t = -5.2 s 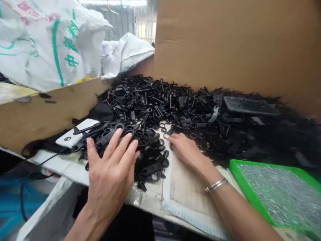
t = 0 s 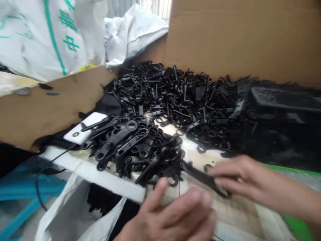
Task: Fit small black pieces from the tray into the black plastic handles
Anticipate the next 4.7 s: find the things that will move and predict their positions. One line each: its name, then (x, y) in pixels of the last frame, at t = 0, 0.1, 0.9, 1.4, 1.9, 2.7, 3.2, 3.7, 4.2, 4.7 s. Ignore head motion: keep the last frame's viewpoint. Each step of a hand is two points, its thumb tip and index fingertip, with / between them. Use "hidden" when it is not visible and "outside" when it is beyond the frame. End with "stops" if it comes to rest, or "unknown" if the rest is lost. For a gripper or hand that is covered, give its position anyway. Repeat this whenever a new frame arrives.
black plastic handle with ring end: hidden hidden (200, 206) (204, 215) (216, 221) (221, 223) (163, 164) (133, 146) (111, 133) (111, 133)
small black round insert: (209, 168) (209, 168) (223, 180) (252, 218) (226, 211) (232, 234) hidden hidden hidden hidden
small black round insert: hidden hidden hidden hidden hidden hidden (206, 153) (205, 151) (241, 199) outside
left hand: (197, 230)/(214, 221) (218, 238)/(235, 227) (227, 235)/(205, 183) (213, 205)/(224, 206) outside/(244, 212) outside/(239, 231) (162, 188)/(165, 156) unknown

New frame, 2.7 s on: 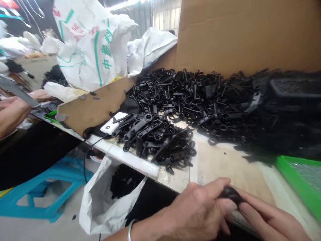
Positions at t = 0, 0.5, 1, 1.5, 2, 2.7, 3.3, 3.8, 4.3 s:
black plastic handle with ring end: (228, 197) (173, 138) (151, 128) (136, 121) stops
black plastic handle with ring end: hidden hidden hidden hidden (229, 110) (240, 189) (237, 188) (237, 182) (228, 177)
small black round insert: hidden (215, 141) (215, 139) (246, 174) outside (269, 186) (248, 180) (253, 181) (236, 177)
left hand: (231, 202)/(242, 197) (171, 148)/(173, 128) unknown
right hand: (238, 203)/(227, 188) (225, 165)/(219, 160) (215, 143)/(210, 142) (241, 176)/(232, 166) (320, 201)/(298, 181) (266, 185)/(257, 169) (246, 182)/(244, 172) (252, 185)/(243, 172) (228, 176)/(221, 176)

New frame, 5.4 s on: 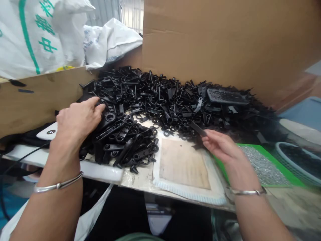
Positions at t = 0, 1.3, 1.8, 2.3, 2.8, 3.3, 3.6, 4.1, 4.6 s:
black plastic handle with ring end: hidden hidden hidden (184, 128) (177, 158) (167, 169) (169, 171) (168, 174) (170, 173)
small black round insert: hidden hidden hidden hidden hidden (179, 133) (185, 164) (189, 169) (178, 163)
flat black plastic strip: (198, 129) (183, 154) stops
right hand: (202, 132)/(203, 132) (167, 136)/(164, 132) (156, 127)/(156, 131) (189, 121)/(187, 123) (186, 150)/(185, 156) (179, 138)/(175, 132) (188, 168)/(184, 163) (187, 174)/(187, 166) (180, 167)/(177, 160)

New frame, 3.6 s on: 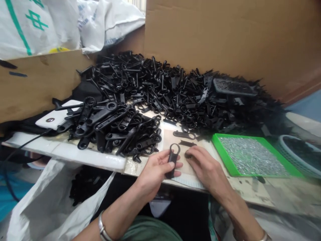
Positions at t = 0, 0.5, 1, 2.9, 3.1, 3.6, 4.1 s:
black plastic handle with ring end: (185, 135) (185, 135) (185, 135) (185, 135) (184, 134) (188, 153) (171, 159)
small black round insert: (188, 155) (191, 159) (182, 153) hidden hidden hidden hidden
left hand: (178, 162)/(178, 151) (181, 167)/(181, 154) (184, 168)/(185, 148) (107, 98)/(108, 96) (106, 94)/(108, 91) (194, 158)/(196, 151) (177, 159)/(174, 146)
right hand: (191, 158)/(187, 153) (190, 164)/(190, 156) (184, 157)/(181, 150) (204, 141)/(201, 139) (193, 137)/(190, 138) (197, 155)/(192, 154) (185, 129)/(181, 127)

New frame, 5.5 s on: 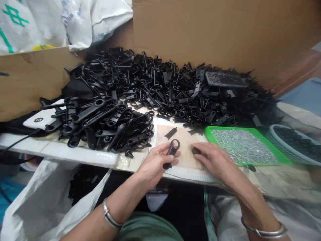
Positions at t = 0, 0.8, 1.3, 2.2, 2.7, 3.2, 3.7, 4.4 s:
black plastic handle with ring end: hidden hidden hidden hidden hidden hidden (166, 125) (169, 153)
small black round insert: (195, 151) (176, 146) (181, 153) hidden hidden hidden hidden hidden
left hand: (179, 158)/(180, 145) (180, 161)/(184, 142) (177, 160)/(186, 155) (86, 99)/(93, 94) (94, 101)/(93, 90) (94, 100)/(90, 90) (149, 126)/(155, 113) (177, 149)/(179, 146)
right hand: (195, 153)/(190, 149) (179, 150)/(175, 146) (189, 159)/(184, 148) (166, 115)/(165, 115) (154, 105)/(152, 101) (148, 107)/(151, 103) (175, 118)/(169, 121) (186, 117)/(182, 114)

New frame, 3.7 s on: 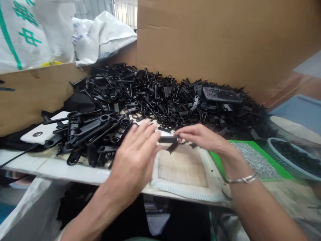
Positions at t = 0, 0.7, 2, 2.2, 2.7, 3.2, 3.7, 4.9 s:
black plastic handle with ring end: (170, 139) (174, 170) (173, 169) (172, 168) (177, 171) hidden hidden hidden
small black round insert: hidden (186, 127) (174, 156) (173, 158) (180, 169) hidden hidden hidden
left hand: (156, 145)/(161, 131) (183, 167)/(183, 162) (182, 175)/(184, 154) (178, 176)/(181, 156) (182, 176)/(185, 164) (151, 155)/(154, 138) (111, 118)/(112, 112) (148, 118)/(148, 119)
right hand: (178, 133)/(172, 135) (187, 130)/(183, 126) (181, 164)/(173, 154) (180, 166)/(173, 155) (183, 173)/(179, 178) (173, 156)/(169, 160) (154, 127)/(149, 127) (193, 161)/(188, 157)

